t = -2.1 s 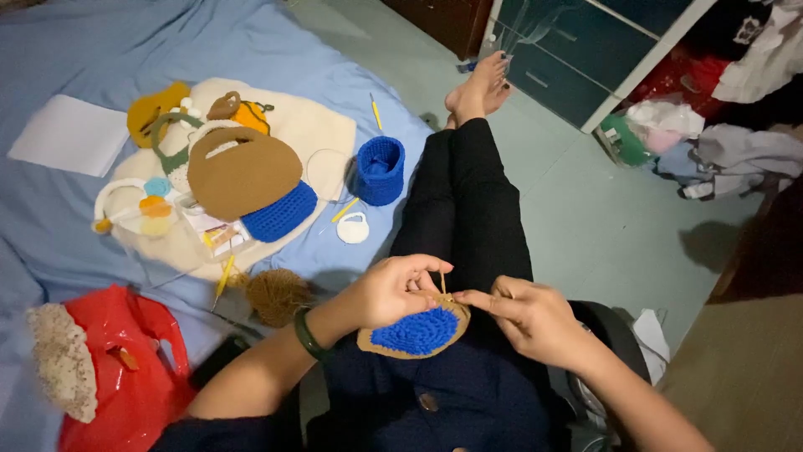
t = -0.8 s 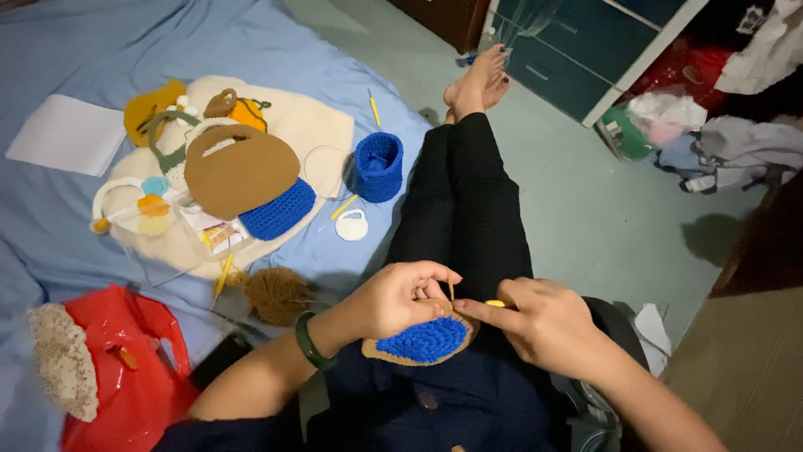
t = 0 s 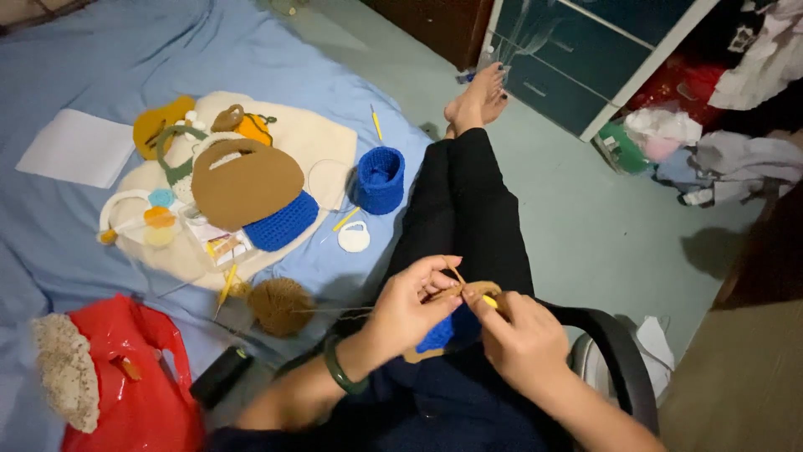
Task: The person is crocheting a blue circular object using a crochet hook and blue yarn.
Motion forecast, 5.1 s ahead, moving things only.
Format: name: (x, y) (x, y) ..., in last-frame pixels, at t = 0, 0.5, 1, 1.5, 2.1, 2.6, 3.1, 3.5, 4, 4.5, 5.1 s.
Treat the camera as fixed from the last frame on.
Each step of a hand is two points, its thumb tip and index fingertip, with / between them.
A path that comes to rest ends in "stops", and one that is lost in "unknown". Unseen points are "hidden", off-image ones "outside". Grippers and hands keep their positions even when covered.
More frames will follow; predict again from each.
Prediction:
blue crocheted circle with tan border: (445, 325) (452, 310) (423, 333) (421, 337) (425, 340) (447, 316) (415, 337) (396, 346) (416, 347) (428, 354) (419, 339)
yellow-handled crochet hook: (488, 300) (481, 285) (493, 303) (492, 305) (489, 305) (481, 295) (475, 299) (470, 310) (492, 313) (516, 322) (470, 300)
left hand: (457, 301)/(458, 263) (456, 293)/(454, 253) (436, 306)/(451, 279) (434, 307)/(452, 286) (436, 310)/(456, 294) (447, 304)/(465, 272) (427, 299)/(449, 263) (422, 314)/(444, 288) (444, 319)/(463, 293) (460, 341)/(484, 321) (437, 305)/(449, 269)
right hand: (490, 313)/(470, 290) (483, 300)/(476, 283) (497, 307)/(467, 286) (496, 315)/(465, 291) (499, 329)/(464, 299) (486, 307)/(468, 289) (480, 310)/(474, 292) (473, 307)/(459, 305) (501, 314)/(485, 310) (517, 318)/(520, 328) (474, 305)/(457, 295)

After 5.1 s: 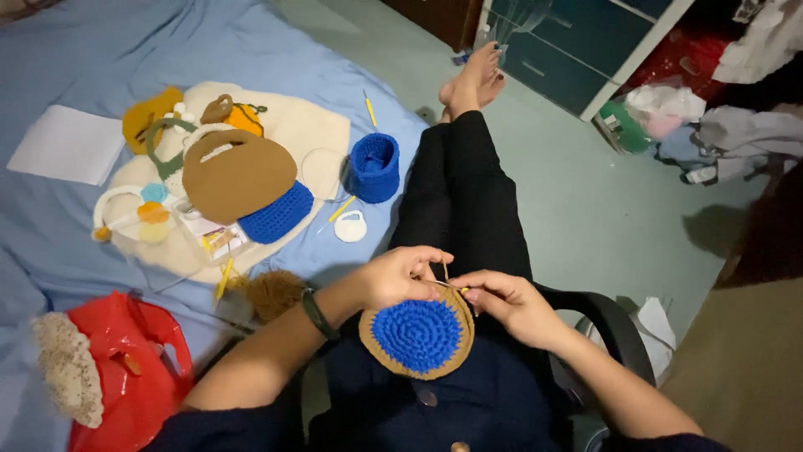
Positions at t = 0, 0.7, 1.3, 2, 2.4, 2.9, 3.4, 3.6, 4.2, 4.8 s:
blue crocheted circle with tan border: (417, 331) (417, 348) (423, 332) (435, 320) (427, 332) (425, 335) (433, 306) (450, 298) (441, 306) (416, 326)
yellow-handled crochet hook: (467, 291) (495, 304) (488, 306) (495, 295) (498, 299) (490, 302) (484, 282) (481, 275) (476, 275) (479, 297)
left hand: (433, 298)/(446, 260) (434, 320)/(442, 273) (436, 304)/(447, 264) (442, 292)/(453, 247) (436, 301)/(452, 257) (439, 304)/(454, 261) (449, 281)/(454, 242) (458, 287)/(450, 239) (443, 281)/(434, 229) (425, 295)/(438, 252)
right hand: (470, 297)/(453, 286) (503, 310)/(461, 308) (490, 318)/(460, 286) (499, 306)/(467, 275) (498, 313)/(463, 293) (491, 313)/(461, 291) (493, 296)/(467, 271) (484, 281)/(470, 279) (476, 283)/(472, 270) (490, 304)/(476, 291)

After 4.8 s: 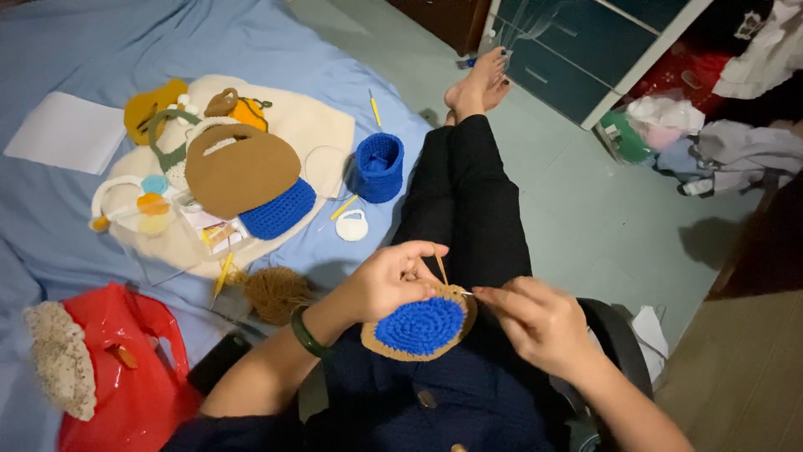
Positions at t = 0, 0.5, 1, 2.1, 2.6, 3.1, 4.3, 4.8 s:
blue crocheted circle with tan border: (419, 324) (458, 295) (399, 326) (426, 339) (412, 340) stops
yellow-handled crochet hook: (483, 296) (474, 281) (466, 290) (511, 310) (478, 306) (486, 309) (490, 313) (468, 311)
left hand: (429, 293)/(443, 251) (449, 288)/(469, 258) (415, 292)/(434, 257) (458, 317)/(478, 292) (433, 309)/(444, 281) (425, 314)/(450, 285) stops
right hand: (494, 303)/(480, 290) (483, 289)/(469, 270) (470, 295)/(458, 287) (514, 308)/(504, 314) (487, 310)/(459, 302) (493, 323)/(458, 303) (496, 330)/(460, 305) (472, 318)/(456, 304)

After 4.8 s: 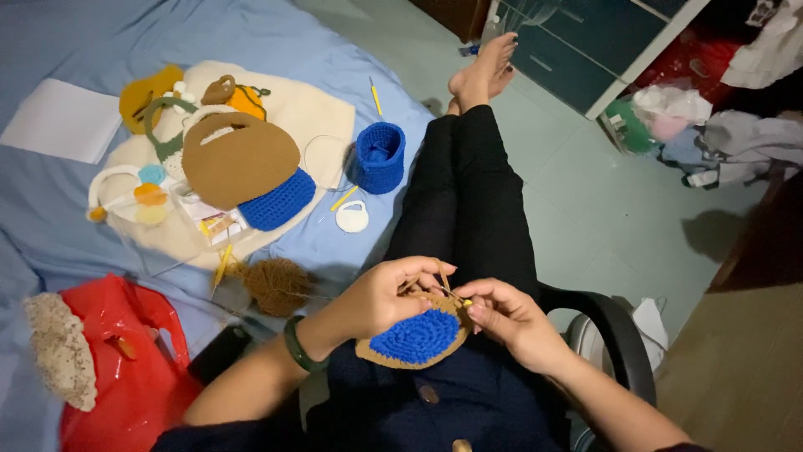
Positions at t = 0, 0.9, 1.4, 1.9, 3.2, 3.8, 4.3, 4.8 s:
blue crocheted circle with tan border: (415, 335) (416, 337) (416, 336) (415, 335) (411, 338) (413, 341) (413, 341) (428, 310)
yellow-handled crochet hook: (469, 303) (469, 305) (465, 304) (464, 304) (475, 306) (470, 309) (470, 307) (442, 293)
left hand: (427, 305)/(449, 273) (426, 309)/(443, 268) (425, 314)/(439, 266) (421, 309)/(436, 266) (426, 300)/(433, 259) (426, 306)/(434, 263) (430, 314)/(433, 262) (421, 311)/(402, 253)
right hand: (473, 309)/(457, 296) (474, 311)/(456, 299) (470, 310)/(454, 298) (469, 311)/(451, 298) (473, 313)/(446, 288) (475, 322)/(444, 291) (475, 323)/(449, 295) (449, 306)/(447, 283)

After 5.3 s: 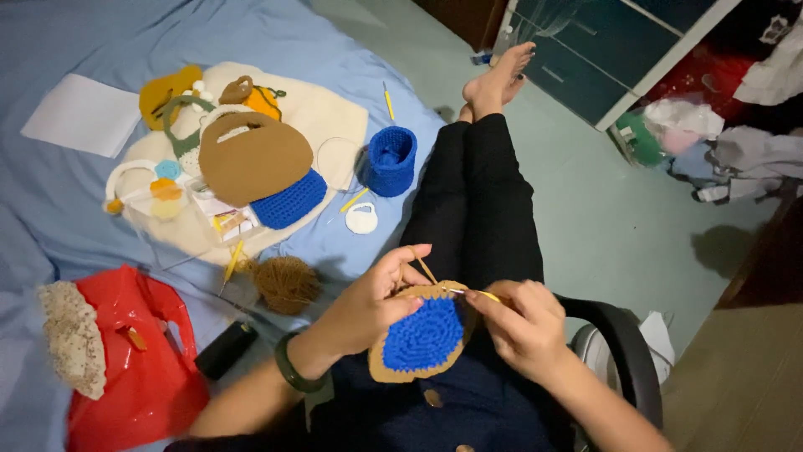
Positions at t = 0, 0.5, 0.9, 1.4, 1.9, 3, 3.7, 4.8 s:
blue crocheted circle with tan border: (422, 333) (431, 344) (438, 338) (421, 315) (421, 331) (443, 348) (423, 293) (446, 309)
yellow-handled crochet hook: (487, 296) (505, 315) (487, 298) (467, 284) (497, 294) (539, 316) (438, 223) (459, 255)
left hand: (415, 305)/(428, 252) (429, 316)/(457, 276) (437, 306)/(461, 272) (428, 295)/(443, 250) (438, 297)/(458, 271) (473, 329)/(496, 311) (422, 250)/(396, 279) (439, 279)/(428, 297)
right hand: (484, 310)/(470, 293) (512, 321)/(498, 311) (498, 314)/(467, 291) (468, 291)/(472, 265) (505, 290)/(489, 288) (535, 326)/(531, 325) (522, 249)/(523, 234) (453, 286)/(456, 294)

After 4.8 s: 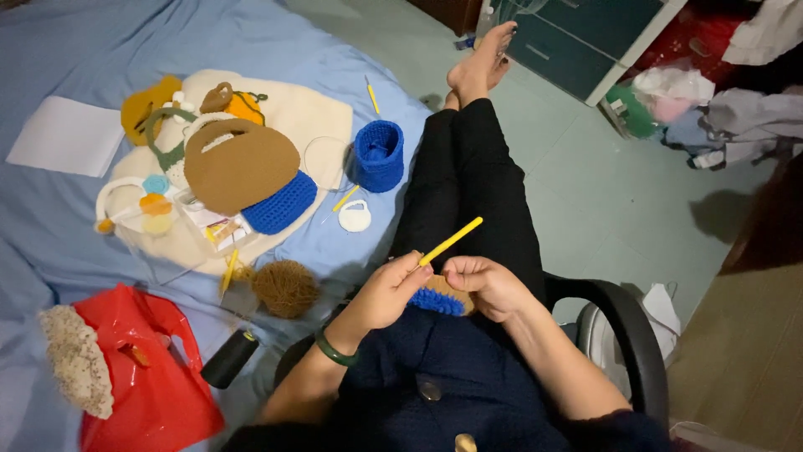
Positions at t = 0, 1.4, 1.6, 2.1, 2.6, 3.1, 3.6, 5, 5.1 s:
blue crocheted circle with tan border: (439, 298) (428, 297) (408, 286) (414, 301) (427, 300) (439, 313) (422, 299) (441, 282) (447, 280)
yellow-handled crochet hook: (448, 242) (445, 249) (404, 229) (422, 244) (433, 240) (450, 249) (437, 242) (456, 219) (476, 224)
left hand: (429, 268)/(420, 286) (418, 260)/(424, 270) (381, 238)/(389, 257) (394, 250)/(396, 288) (405, 245)/(407, 284) (420, 254)/(421, 285) (407, 251)/(415, 282) (441, 245)/(425, 252) (445, 242)/(433, 247)
right hand: (446, 274)/(449, 282) (464, 262)/(454, 267) (467, 262)/(461, 255) (438, 298)/(449, 292) (448, 301)/(454, 292) (456, 313)/(446, 319) (433, 303)/(433, 272) (459, 260)/(466, 275) (464, 250)/(472, 265)

